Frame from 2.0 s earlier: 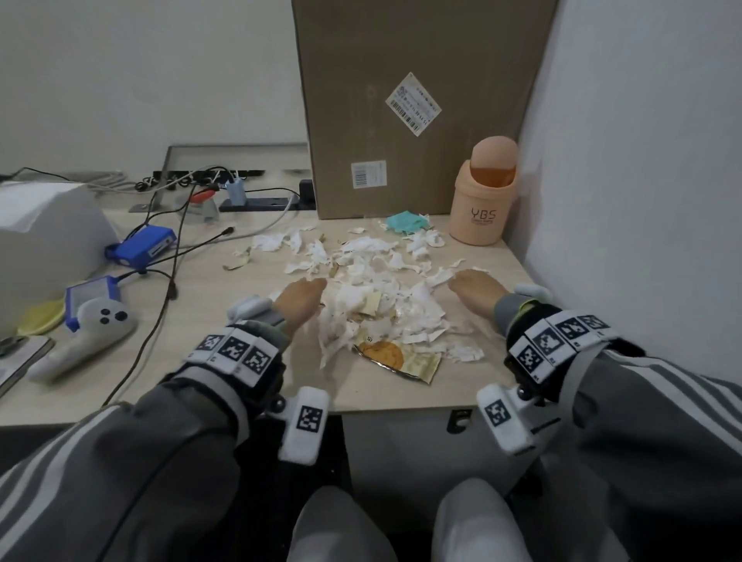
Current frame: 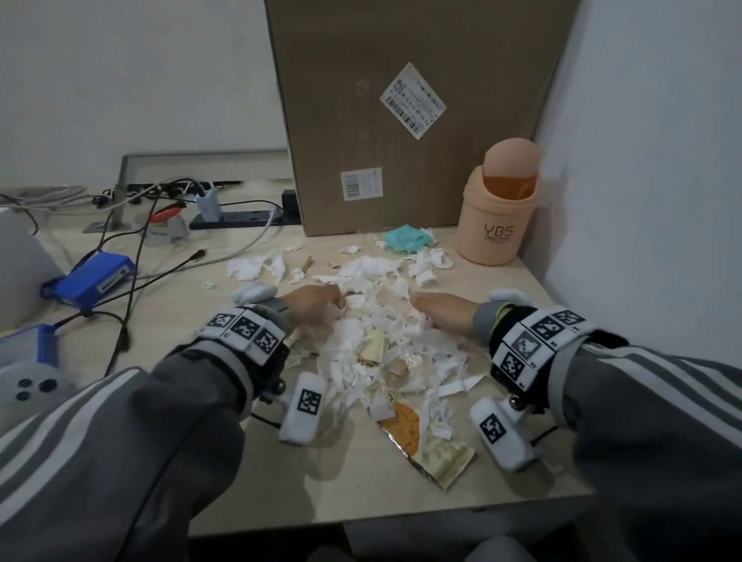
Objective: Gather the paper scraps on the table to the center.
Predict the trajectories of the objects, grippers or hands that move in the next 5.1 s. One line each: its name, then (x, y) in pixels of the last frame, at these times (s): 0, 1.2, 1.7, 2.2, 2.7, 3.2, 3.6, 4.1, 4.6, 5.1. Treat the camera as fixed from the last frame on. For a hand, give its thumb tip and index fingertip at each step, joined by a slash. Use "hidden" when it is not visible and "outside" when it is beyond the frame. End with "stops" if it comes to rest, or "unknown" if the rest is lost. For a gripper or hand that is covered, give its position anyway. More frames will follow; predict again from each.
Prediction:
pile of white paper scraps: (383, 330) (387, 302) (369, 305) (369, 305) (361, 314) (377, 322) (371, 331) (387, 339) (380, 324) (376, 326)
crumpled teal scrap: (408, 239) (408, 239) (408, 239) (408, 239) (398, 232) (391, 257) (396, 264) (407, 287) (409, 282) (409, 282)
left hand: (336, 291)/(341, 308) (366, 339)/(376, 344) (343, 392)/(344, 411) (249, 289)/(252, 297) (269, 285)/(264, 266) (323, 255)/(313, 262) (318, 239)/(317, 244) (376, 275)/(374, 283) (283, 262)/(280, 266) (322, 315)/(322, 320)
right hand: (410, 295)/(418, 297) (461, 330)/(452, 340) (465, 360)/(469, 372) (440, 284)/(452, 300) (375, 254)/(385, 239) (382, 253)/(390, 257) (370, 252)/(379, 252) (384, 277)/(372, 280) (472, 256)/(478, 245) (438, 314)/(448, 311)

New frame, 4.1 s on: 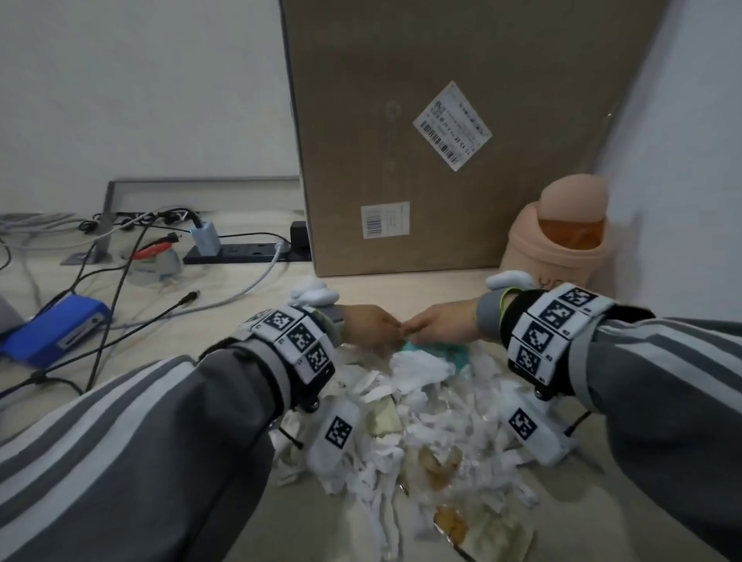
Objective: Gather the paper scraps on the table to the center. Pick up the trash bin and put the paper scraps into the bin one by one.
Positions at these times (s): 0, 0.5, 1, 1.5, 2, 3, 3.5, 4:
peach swing-lid trash bin: (558, 248) (558, 248) (558, 248) (558, 248) (558, 248) (540, 253) (446, 346) (299, 338)
pile of white paper scraps: (417, 423) (409, 406) (406, 413) (411, 435) (418, 404) (421, 444) stops
left hand: (403, 336)/(399, 343) (289, 323)/(284, 323) (337, 399)/(336, 398) (327, 404)/(334, 413) (422, 456)/(418, 487) (379, 332)/(380, 321) (462, 413)/(348, 283) (355, 412)/(232, 306)
right hand: (414, 340)/(396, 340) (535, 328)/(536, 308) (494, 409)/(500, 395) (571, 429)/(564, 434) (491, 447)/(480, 441) (565, 251)/(556, 249) (499, 371)/(484, 340) (456, 388)/(440, 402)

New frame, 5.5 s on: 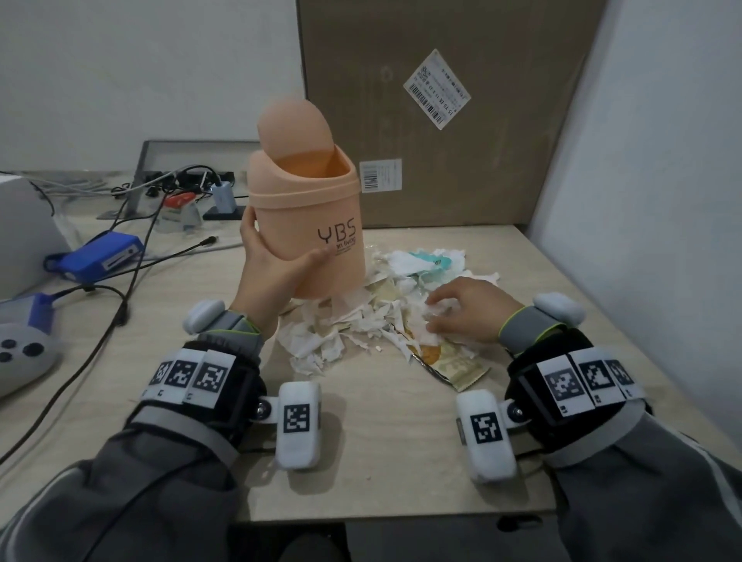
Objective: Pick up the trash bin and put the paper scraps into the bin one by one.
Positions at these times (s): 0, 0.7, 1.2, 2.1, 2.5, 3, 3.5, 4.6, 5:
peach swing-lid trash bin: (306, 218) (332, 217) (336, 226) (350, 234) (376, 230) (379, 229) (392, 234) (381, 226) (390, 235)
left hand: (330, 249)/(257, 203) (354, 253)/(273, 192) (356, 262)/(279, 198) (368, 277)/(298, 194) (383, 293)/(324, 191) (389, 291)/(329, 192) (394, 296)/(343, 195) (389, 290)/(326, 191) (396, 296)/(344, 196)
right hand: (426, 324)/(426, 300) (472, 255)/(449, 251) (425, 343)/(424, 312) (467, 251)/(451, 238) (453, 219)/(461, 208) (432, 230)/(407, 227) (423, 243)/(421, 236) (442, 240)/(445, 241) (424, 236)/(413, 261)

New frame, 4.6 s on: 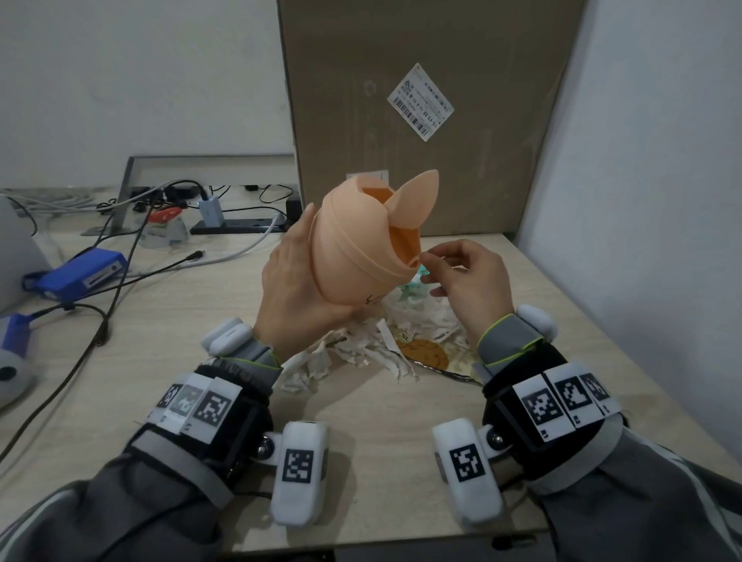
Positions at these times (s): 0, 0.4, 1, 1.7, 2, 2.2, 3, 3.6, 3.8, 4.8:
peach swing-lid trash bin: (364, 239) (372, 247) (344, 229) (346, 229) (343, 231) (340, 229) (344, 231) (370, 242) (372, 246) (376, 249)
gold and orange snack wrapper: (436, 356) (436, 356) (444, 359) (440, 295) (441, 282) (448, 260) (419, 242) hidden hidden hidden
left hand: (375, 302)/(309, 205) (381, 309)/(327, 208) (367, 286)/(286, 204) (367, 289)/(289, 205) (365, 289)/(289, 205) (363, 286)/(284, 204) (359, 291)/(286, 203) (381, 310)/(324, 207) (385, 312)/(329, 206) (385, 316)/(330, 210)
right hand: (427, 251)/(430, 251) (408, 247)/(398, 273) (436, 350)/(452, 304) (464, 287)/(463, 275) (465, 275)/(465, 268) (482, 265)/(472, 250) (483, 255)/(460, 248) (443, 254)/(427, 242) (426, 260)/(407, 250) (429, 245)/(406, 265)

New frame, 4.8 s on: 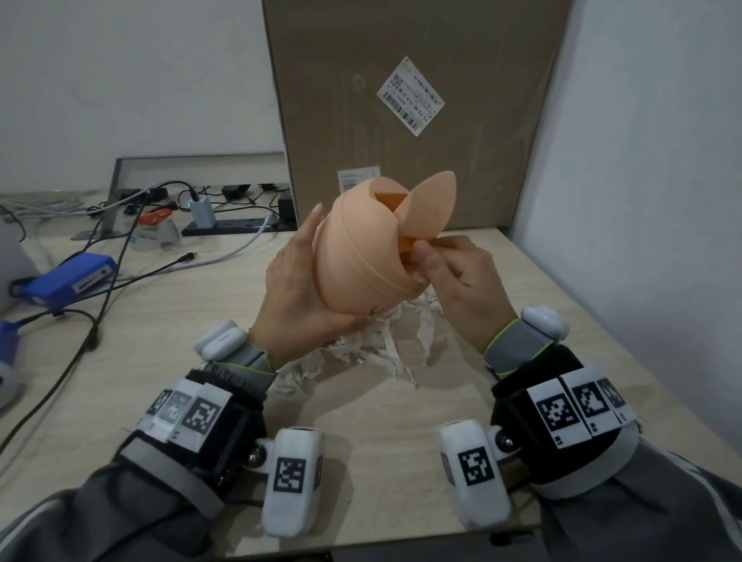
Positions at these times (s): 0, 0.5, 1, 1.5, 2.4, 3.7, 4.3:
peach swing-lid trash bin: (366, 246) (337, 224) (340, 225) (341, 226) (359, 236) (319, 220) (320, 222)
left hand: (377, 314)/(319, 207) (361, 285)/(274, 199) (362, 287)/(278, 198) (362, 289)/(278, 201) (372, 304)/(305, 202) (346, 276)/(254, 205) (347, 275)/(255, 203)
right hand: (419, 241)/(397, 261) (388, 276)/(404, 266) (406, 279)/(404, 277) (399, 290)/(400, 283) (446, 235)/(396, 258) (447, 270)/(449, 248) (463, 287)/(468, 298)

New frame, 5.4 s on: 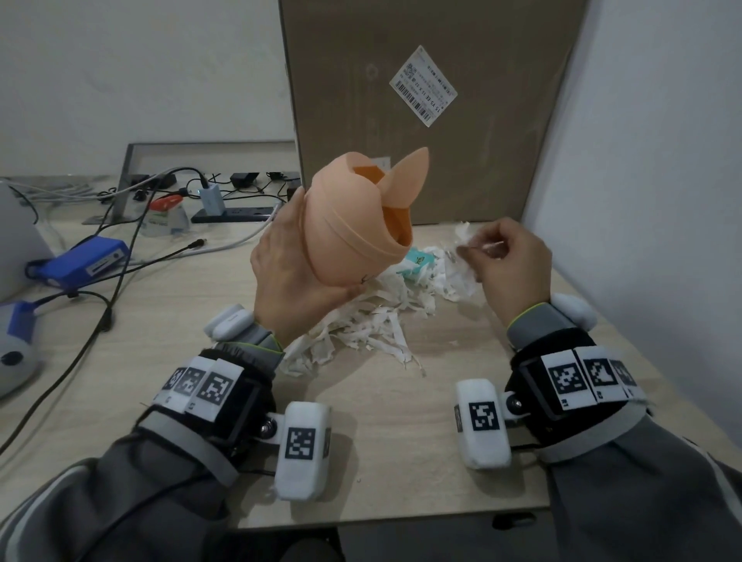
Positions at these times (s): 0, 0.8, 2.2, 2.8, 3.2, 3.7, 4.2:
peach swing-lid trash bin: (355, 219) (380, 236) (374, 228) (366, 217) (259, 193) (231, 194) (249, 209)
pile of white paper scraps: (377, 305) (377, 305) (377, 305) (377, 305) (356, 295) (372, 284) (379, 285)
left hand: (370, 282)/(298, 190) (388, 301)/(338, 199) (385, 294)/(320, 192) (383, 286)/(309, 187) (285, 234)/(201, 181) (256, 230)/(176, 184) (267, 243)/(189, 197)
right hand: (459, 246)/(471, 243) (423, 242)/(413, 269) (450, 231)/(429, 255) (462, 227)/(425, 235) (376, 275)/(352, 308) (310, 304)/(301, 312) (440, 254)/(422, 299)

